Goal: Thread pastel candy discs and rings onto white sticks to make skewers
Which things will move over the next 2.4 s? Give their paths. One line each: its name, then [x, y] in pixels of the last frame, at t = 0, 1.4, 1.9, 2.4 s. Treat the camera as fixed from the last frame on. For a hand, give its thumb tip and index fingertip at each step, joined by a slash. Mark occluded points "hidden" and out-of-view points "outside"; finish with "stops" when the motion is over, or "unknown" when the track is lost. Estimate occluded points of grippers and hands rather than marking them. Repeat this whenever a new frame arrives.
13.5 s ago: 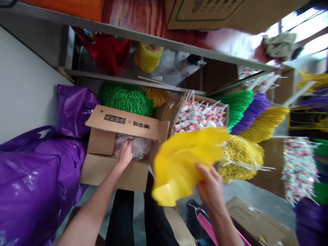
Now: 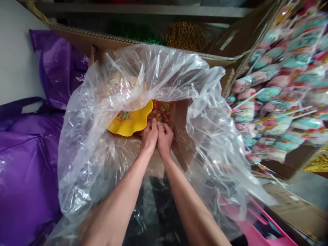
left hand: [153, 120]/[156, 122] [150, 133]/[149, 127] [148, 120]/[143, 118] [145, 124]/[144, 121]
right hand: [159, 124]/[155, 125] [149, 123]/[150, 124] [151, 119]/[156, 116] [150, 122]/[152, 120]

